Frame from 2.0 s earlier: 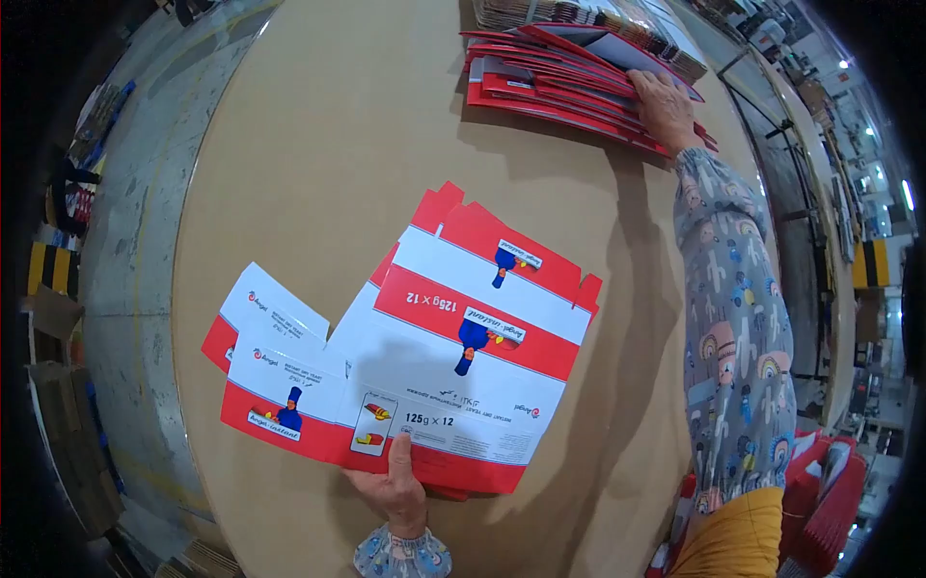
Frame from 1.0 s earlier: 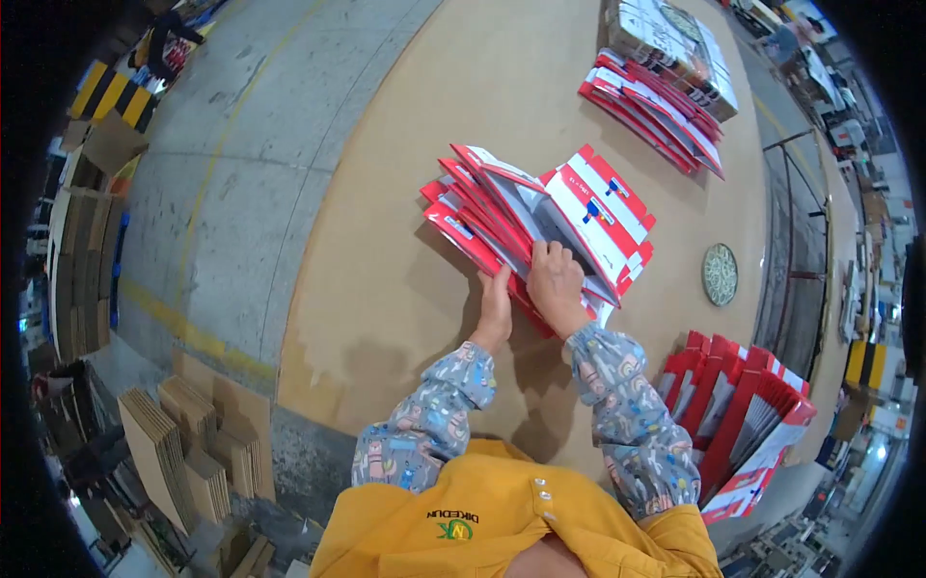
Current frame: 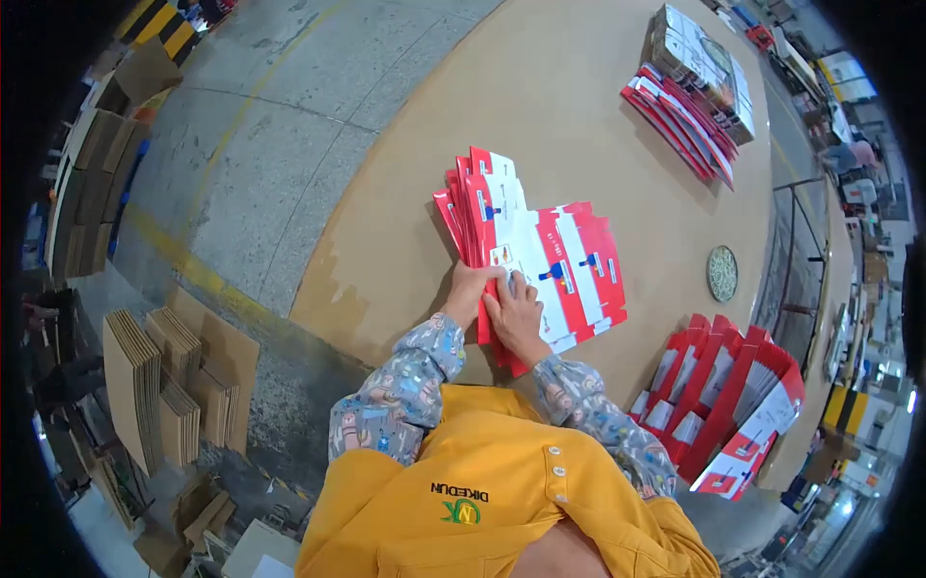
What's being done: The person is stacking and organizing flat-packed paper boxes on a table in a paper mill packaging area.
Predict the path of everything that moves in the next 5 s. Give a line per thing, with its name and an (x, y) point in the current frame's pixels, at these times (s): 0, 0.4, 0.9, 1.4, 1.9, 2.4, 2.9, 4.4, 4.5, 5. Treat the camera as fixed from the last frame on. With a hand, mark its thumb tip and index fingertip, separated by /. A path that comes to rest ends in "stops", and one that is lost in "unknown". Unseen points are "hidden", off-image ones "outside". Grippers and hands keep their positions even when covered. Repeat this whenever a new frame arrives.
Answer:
stack of red and white flat boxes: (535, 267) (593, 226) (573, 258) (601, 255) (576, 322) (563, 329) (533, 245) (494, 273) (493, 273) (546, 251)
small bunch of red and white flat boxes: (673, 130) (673, 130) (673, 130) (673, 130) (673, 130) (673, 130) (673, 130) (559, 260) (554, 260) hidden
left hand: (504, 265)/(493, 247) (527, 281)/(516, 230) (538, 295)/(515, 222) (558, 297)/(536, 235) (550, 318)/(538, 266) (539, 315)/(534, 288) (482, 197)/(481, 197) (495, 219)/(480, 230) (497, 218)/(482, 230) (500, 202)/(499, 205)
right hand: (488, 300)/(505, 272) (600, 273)/(649, 223) (573, 298)/(589, 261) (577, 297)/(601, 261) (564, 332)/(570, 299) (562, 317)/(571, 307) (672, 187)/(692, 176) (535, 326)/(538, 281) (528, 327)/(530, 282) (513, 314)/(506, 271)

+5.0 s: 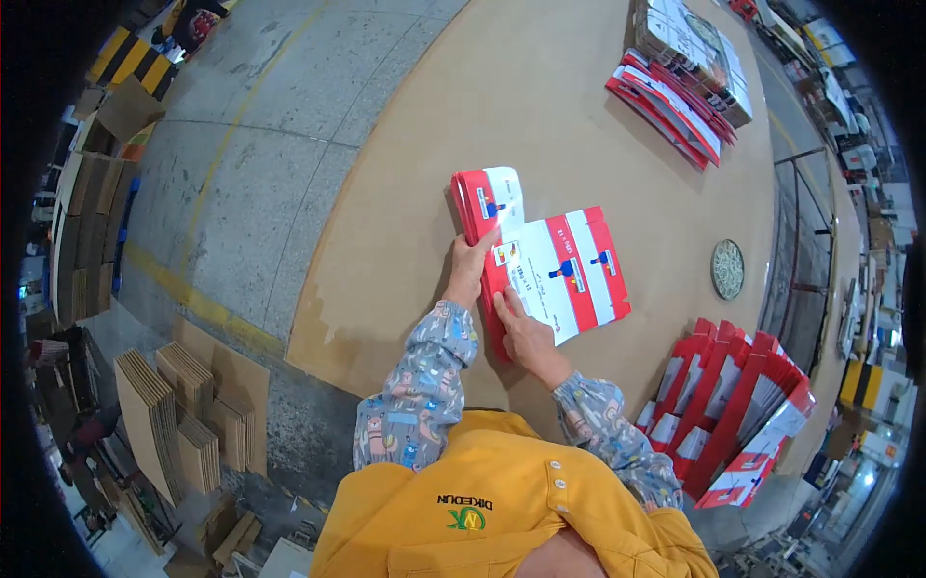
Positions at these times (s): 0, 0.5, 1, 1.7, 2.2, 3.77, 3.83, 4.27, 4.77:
stack of red and white flat boxes: (538, 272) (569, 253) (554, 277) (518, 359) (502, 377) (532, 370) (529, 374) (527, 362) (522, 358)
left hand: (488, 228)/(487, 229) (522, 278)/(516, 238) (531, 306)/(504, 259) (527, 296)/(504, 289) (516, 319)/(490, 308) (512, 319)/(484, 311) (512, 319)/(485, 310) (514, 312)/(488, 304) (508, 311)/(481, 304)
right hand: (512, 337)/(500, 296) (573, 272)/(627, 222) (540, 300)/(564, 269) (540, 234)/(561, 220) (514, 236)/(521, 243) (476, 382)/(487, 364) (463, 404)/(466, 388) (413, 415)/(405, 388) (420, 382)/(400, 377)

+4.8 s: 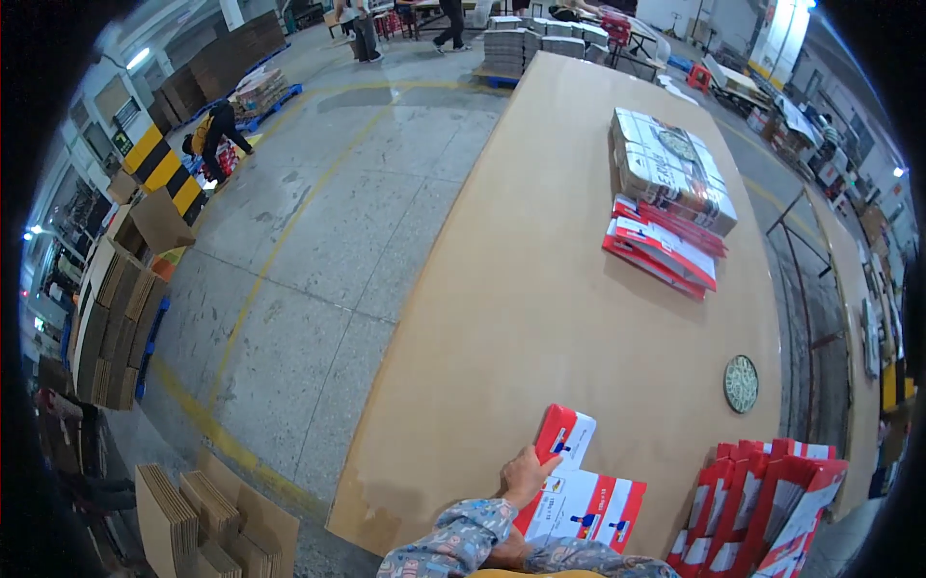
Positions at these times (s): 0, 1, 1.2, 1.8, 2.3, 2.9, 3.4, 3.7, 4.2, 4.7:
stack of red and white flat boxes: (576, 494) (564, 514) (562, 501) (574, 518) (610, 536) (595, 551) (589, 536) (575, 528) (552, 538) (546, 534)
left hand: (562, 458)/(537, 455) (572, 460)/(548, 453) (564, 451)/(543, 446) (572, 465)/(548, 460) (585, 526)/(572, 500) (580, 562)/(563, 534) (573, 553)/(561, 530) (561, 531)/(549, 511) (541, 533)/(531, 517) (534, 527)/(524, 511)
right hand: (487, 523)/(469, 520) (555, 405)/(561, 402) (546, 398)/(552, 397) (556, 411)/(564, 402) (631, 511)/(650, 469) (588, 565)/(607, 534) (582, 559)/(597, 528) (591, 547)/(618, 520) (550, 569)/(546, 566) (545, 565)/(541, 567)

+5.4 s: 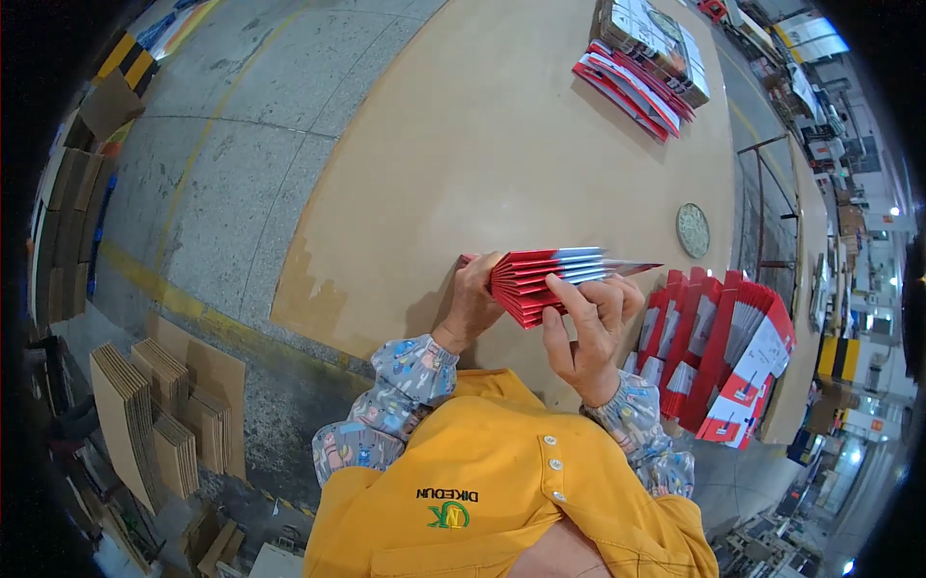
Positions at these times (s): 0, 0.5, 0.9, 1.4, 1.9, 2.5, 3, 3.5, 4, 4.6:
stack of red and white flat boxes: (547, 282) (591, 244) (563, 228) (554, 240) (550, 263) (523, 307) (489, 323) (520, 289) (535, 298) (583, 273)
red and white flat box: (628, 91) (628, 91) (628, 91) (628, 91) (627, 94) (597, 235) (544, 299) hidden hidden hidden
left hand: (523, 283)/(516, 257) (572, 251)/(571, 227) (536, 225)/(525, 205) (502, 205)/(494, 206) (498, 224)/(487, 225) (485, 253)/(478, 250) (469, 247)/(463, 258) (471, 241)/(455, 238) (489, 243)/(476, 237) (561, 300)/(539, 250)
right hand: (549, 311)/(553, 286) (600, 267)/(615, 251) (623, 183)/(638, 164) (678, 147)/(686, 136) (678, 125)/(676, 118) (624, 330)/(632, 296) (533, 384)/(525, 347) (508, 366)/(500, 331) (501, 260)/(521, 240) (574, 290)/(595, 265)

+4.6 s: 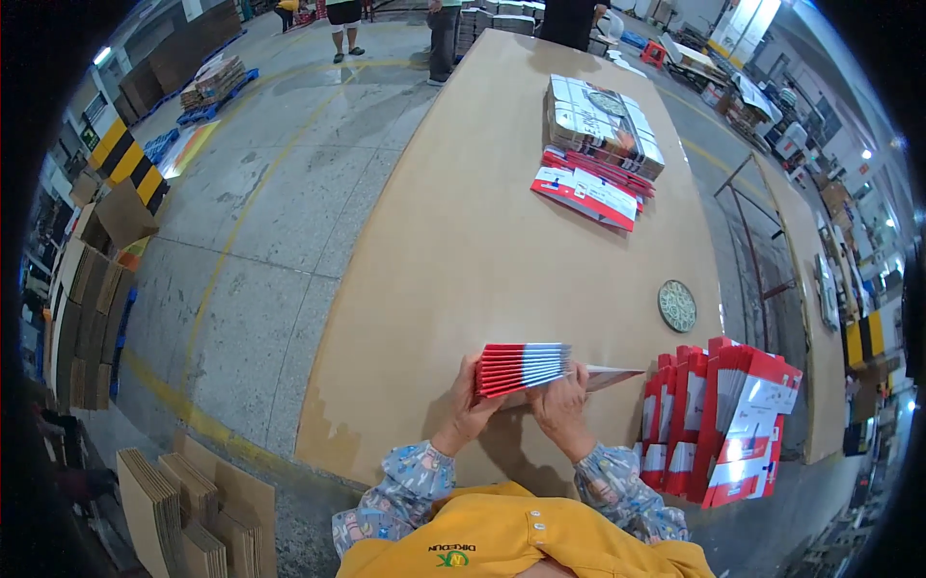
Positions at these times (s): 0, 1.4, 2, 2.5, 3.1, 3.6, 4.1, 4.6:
stack of red and white flat boxes: (528, 371) (520, 401) (530, 389) (540, 393) (544, 389) (535, 386) (532, 385) (523, 399)
rubber band: hidden hidden hidden hidden hidden (653, 284) (580, 322) (529, 353)
left hand: (509, 395)/(489, 358) (506, 345)/(497, 349) (512, 338)/(495, 338) (514, 338)/(503, 337) (515, 338)/(504, 333) (507, 335)/(497, 333) (520, 344)/(506, 331) (512, 414)/(495, 380)
right hand: (525, 385)/(541, 363) (514, 355)/(518, 349) (510, 352)/(519, 340) (671, 292)/(671, 294) (678, 295)/(679, 299) (681, 282)/(682, 282) (601, 312)/(599, 311) (550, 355)/(549, 355)

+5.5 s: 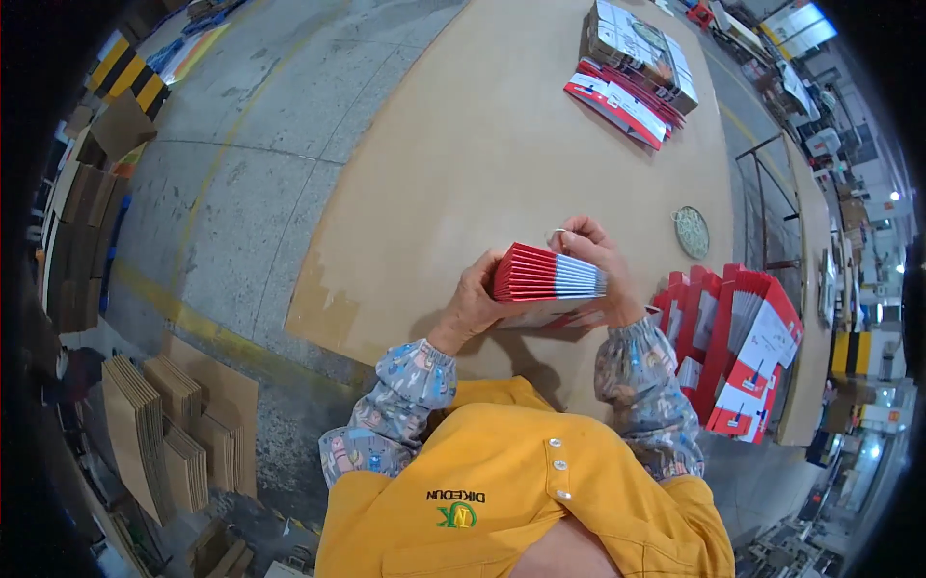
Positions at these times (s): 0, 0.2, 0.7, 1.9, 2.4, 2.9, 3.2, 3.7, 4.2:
stack of red and white flat boxes: (550, 282) (544, 278) (536, 284) (551, 272) (595, 279) (609, 242) (656, 216) (688, 294) (831, 331)
rubber band: (556, 234) (533, 233) hidden (521, 255) (521, 255) (521, 255) (521, 255) (521, 255) hidden
left hand: (536, 300)/(521, 255) (532, 303)/(521, 257) (521, 303)/(514, 263) (542, 281)/(538, 243) (579, 277)/(572, 224) (542, 269)/(539, 229) (582, 221)/(588, 194) (675, 225)/(698, 223) (738, 213)/(764, 169)
right hand: (571, 232)/(567, 232) (532, 234)/(529, 233) (514, 241)/(511, 248) (594, 297)/(601, 294) (606, 272)/(609, 260) (658, 215)/(651, 197) (697, 275)/(740, 240) (666, 310)/(687, 294) (825, 400)/(826, 390)

